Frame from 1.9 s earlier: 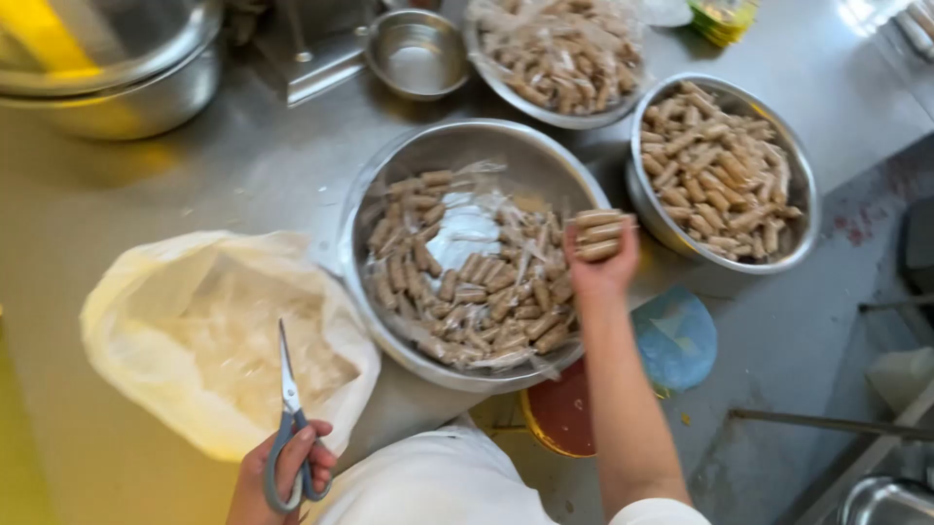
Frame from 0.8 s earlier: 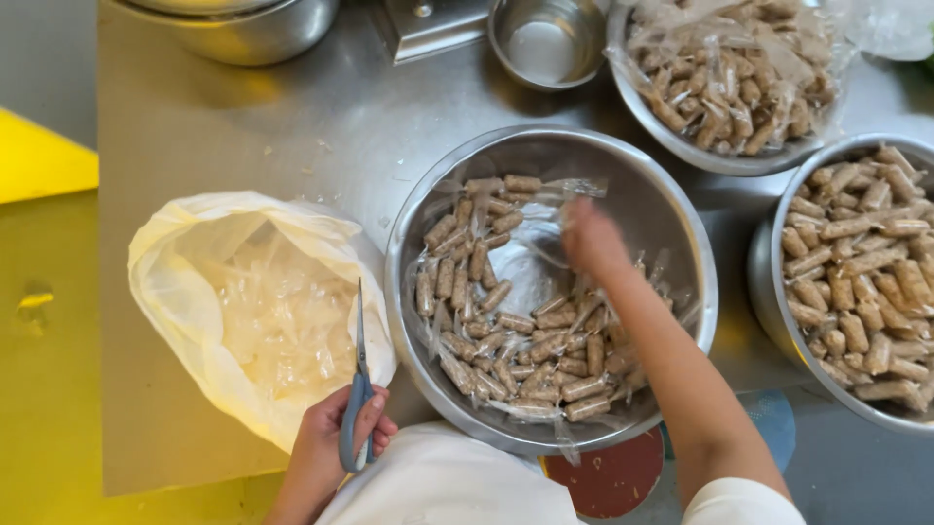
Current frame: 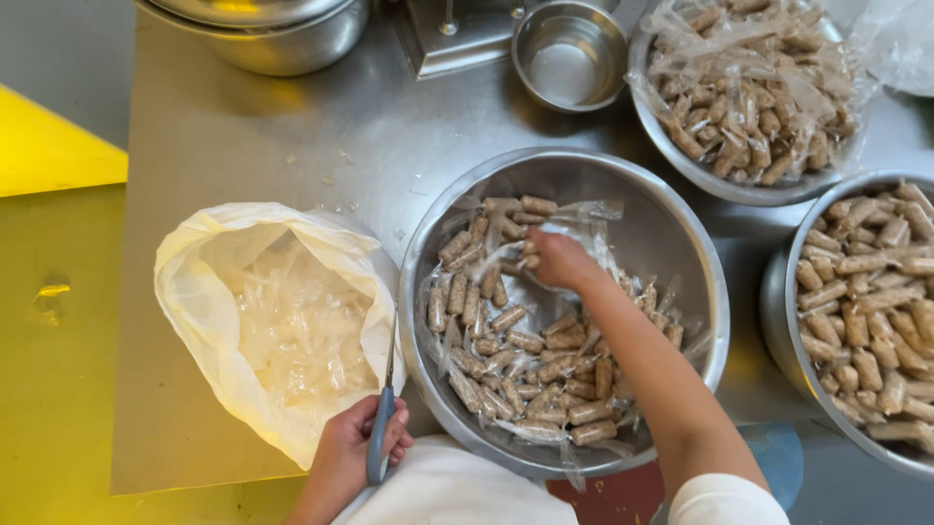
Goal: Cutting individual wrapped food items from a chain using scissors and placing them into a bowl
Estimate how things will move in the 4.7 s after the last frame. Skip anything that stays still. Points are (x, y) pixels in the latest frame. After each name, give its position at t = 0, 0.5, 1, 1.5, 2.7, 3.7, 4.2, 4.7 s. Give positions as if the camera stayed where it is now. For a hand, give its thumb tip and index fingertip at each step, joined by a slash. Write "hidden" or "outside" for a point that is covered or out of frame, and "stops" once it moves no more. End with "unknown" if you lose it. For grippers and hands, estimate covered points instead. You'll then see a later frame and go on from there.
gray-handled scissors: (387, 391) (384, 394) (363, 421) (297, 450) (289, 445) (266, 451) (274, 453) (231, 464)
bunch of wrapped brown food rolls: (530, 254) (584, 214) (531, 305) (522, 310) (375, 358) (362, 356) (352, 356) (362, 317)
left hand: (406, 415)/(408, 415) (403, 418)/(404, 414) (378, 451)/(381, 446) (312, 483)/(317, 477) (282, 488)/(277, 485) (267, 496)/(268, 497) (273, 500)/(280, 498) (235, 515)/(257, 504)
right hand: (538, 266)/(528, 248) (572, 226)/(587, 194) (523, 325)/(533, 291) (518, 332)/(533, 305) (361, 395)/(367, 340) (371, 373)/(366, 347) (359, 377)/(362, 349) (327, 347)/(343, 299)

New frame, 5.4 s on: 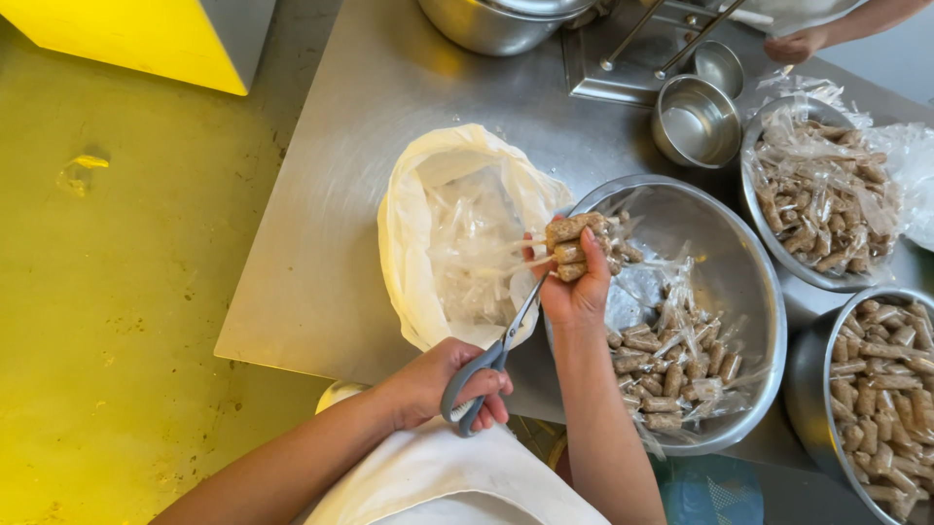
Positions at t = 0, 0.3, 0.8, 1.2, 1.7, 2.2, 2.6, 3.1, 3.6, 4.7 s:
gray-handled scissors: (501, 350) (494, 339) (490, 341) (489, 344) (482, 337) (478, 339) (477, 337) (460, 340) (453, 340) (437, 342)
bunch of wrapped brown food rolls: (575, 245) (564, 250) (553, 260) (556, 260) (548, 263) (555, 266) (555, 272) (552, 271) (521, 286) (519, 282)
left hand: (508, 382)/(506, 394) (500, 366)/(499, 378) (496, 368)/(497, 380) (497, 374)/(494, 387) (492, 367)/(492, 376) (486, 367)/(484, 380) (485, 367)/(486, 380) (468, 365)/(465, 381) (455, 380)/(435, 377) (433, 380)/(413, 377)
right hand: (585, 234)/(580, 225) (575, 236)/(570, 229) (564, 243)/(557, 238) (568, 244)/(560, 238) (559, 248)/(555, 240) (566, 251)/(566, 248) (548, 258)/(563, 264) (529, 265)/(564, 254) (516, 294)/(524, 271) (501, 309)/(516, 270)

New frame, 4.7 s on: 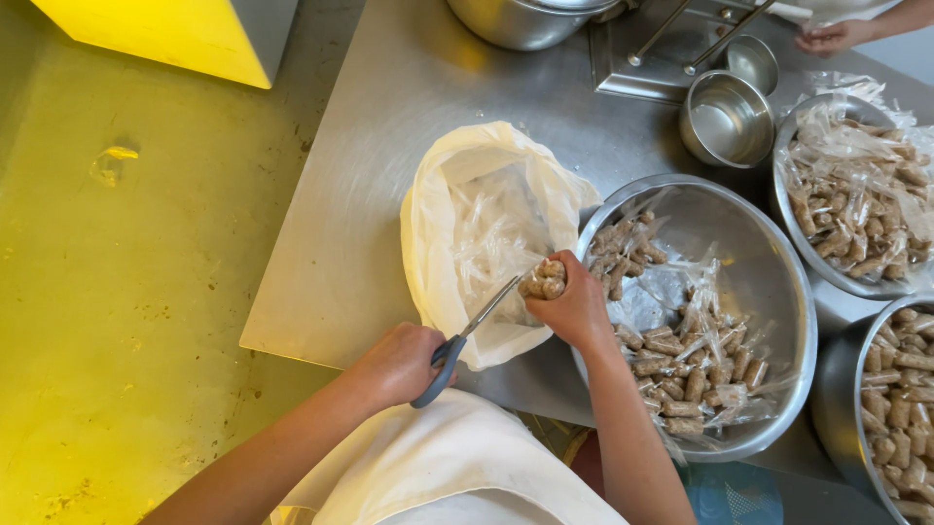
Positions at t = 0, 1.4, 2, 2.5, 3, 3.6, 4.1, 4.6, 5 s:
gray-handled scissors: (461, 338) (523, 306) (543, 331) (546, 336) (543, 339) (536, 334) (541, 324) (511, 312) (532, 348)
bunch of wrapped brown food rolls: (544, 280) (905, 441) hidden hidden hidden hidden hidden hidden hidden
bunch of wrapped brown food rolls: hidden hidden (655, 337) (609, 267) (631, 288) (659, 287) (772, 278) (638, 259) (686, 273)
left hand: (456, 376)/(436, 372) (525, 331)/(522, 332) (548, 362)/(544, 353) (554, 369)/(549, 357) (552, 369)/(540, 354) (548, 363)/(536, 355) (555, 356)/(541, 335) (529, 339)/(506, 326) (551, 388)/(524, 368)
right hand: (526, 307)/(541, 267) outside/(928, 458) (660, 346)/(651, 333) (601, 274)/(609, 268) (626, 305)/(634, 289) (659, 301)/(663, 277) (760, 286)/(760, 263) (626, 269)/(648, 259) (665, 281)/(673, 265)

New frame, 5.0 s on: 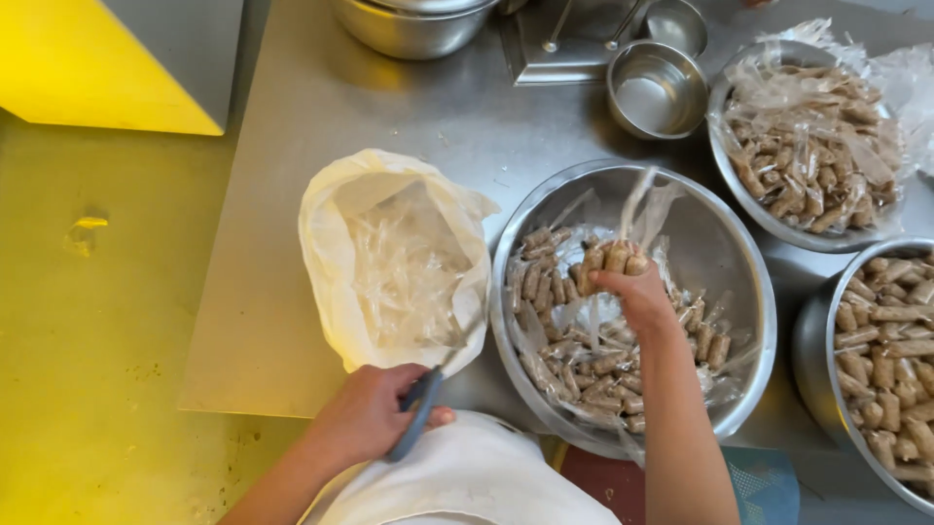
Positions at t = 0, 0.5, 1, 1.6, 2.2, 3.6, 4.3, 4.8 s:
gray-handled scissors: (435, 376) (408, 374) (381, 381) (385, 385) (369, 382) (379, 383) (413, 398) (418, 387)
bunch of wrapped brown food rolls: (611, 264) (509, 307) (480, 306) (468, 318) (470, 311) (452, 320) (505, 258) (493, 270)
left hand: (454, 417)/(433, 397) (397, 413)/(376, 405) (370, 416)/(356, 412) (372, 421)/(366, 419) (361, 425)/(356, 426) (367, 419)/(362, 420) (413, 436)/(416, 453) (419, 425)/(424, 436)
right hand: (591, 276)/(598, 258) (492, 347)/(499, 291) (471, 343)/(471, 298) (456, 351)/(456, 309) (464, 341)/(467, 302) (470, 320)/(449, 289) (505, 250)/(505, 234) (497, 264)/(497, 247)

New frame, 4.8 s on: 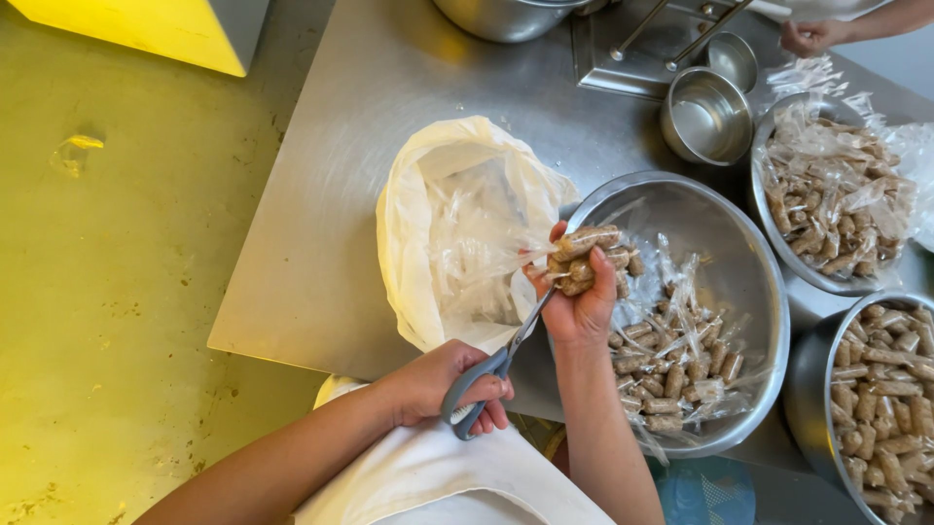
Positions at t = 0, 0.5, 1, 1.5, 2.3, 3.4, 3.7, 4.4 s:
gray-handled scissors: (505, 356) (500, 355) (493, 348) (491, 342) (464, 332) (507, 304) (484, 309) (499, 325)
bunch of wrapped brown food rolls: (584, 257) (575, 257) (575, 259) (568, 265) (582, 284) hidden hidden hidden
bunch of wrapped brown food rolls: hidden hidden hidden hidden hidden (620, 265) (607, 279) (597, 283)
left hand: (506, 391)/(505, 403) (506, 384)/(495, 404) (495, 384)/(493, 398) (496, 374)/(494, 387) (474, 359)/(466, 376) (524, 329)/(521, 331) (502, 328)/(499, 332) (513, 352)/(508, 346)
right hand: (592, 251)/(589, 235) (584, 249)/(575, 236) (585, 249)/(581, 239) (578, 254)/(573, 247) (590, 275)/(591, 271) (611, 267)/(628, 257) (601, 286)/(617, 280) (593, 296)/(611, 289)

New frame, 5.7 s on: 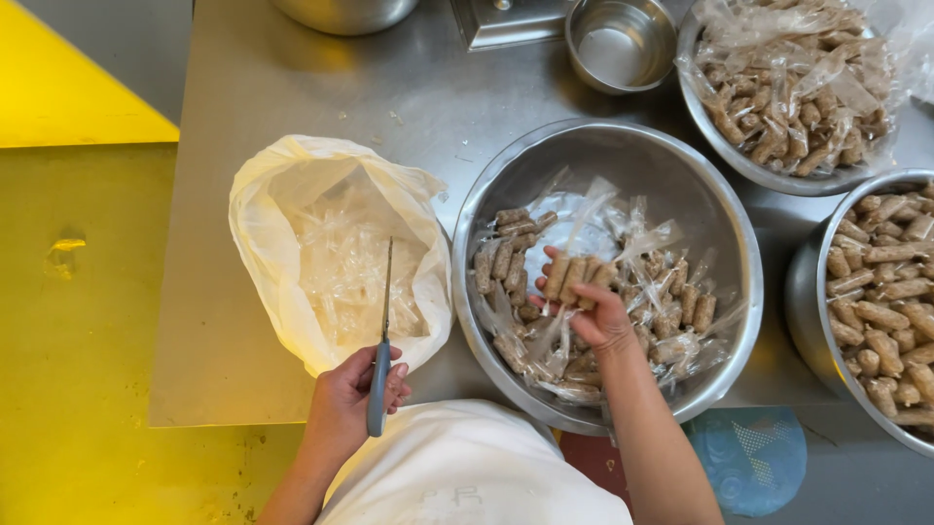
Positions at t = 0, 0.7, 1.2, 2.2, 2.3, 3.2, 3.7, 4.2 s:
gray-handled scissors: (384, 344) (327, 350) (350, 377) (328, 388) (324, 386) (325, 384) (325, 382) (346, 406)
bunch of wrapped brown food rolls: (578, 280) (538, 278) (474, 291) (413, 302) (411, 305) (420, 300) (402, 317) (427, 236)
left hand: (402, 372)/(401, 363) (341, 384)/(342, 374) (331, 419)/(327, 414) (321, 432)/(322, 431) (318, 428)/(322, 430) (320, 428)/(327, 425) (327, 415)/(332, 422) (346, 448)/(354, 467)
right hand: (570, 289)/(547, 251) (521, 294)/(539, 284) (450, 330)/(465, 276) (403, 346)/(403, 296) (409, 345)/(406, 295) (420, 330)/(420, 296) (412, 346)/(412, 317) (424, 223)/(418, 215)

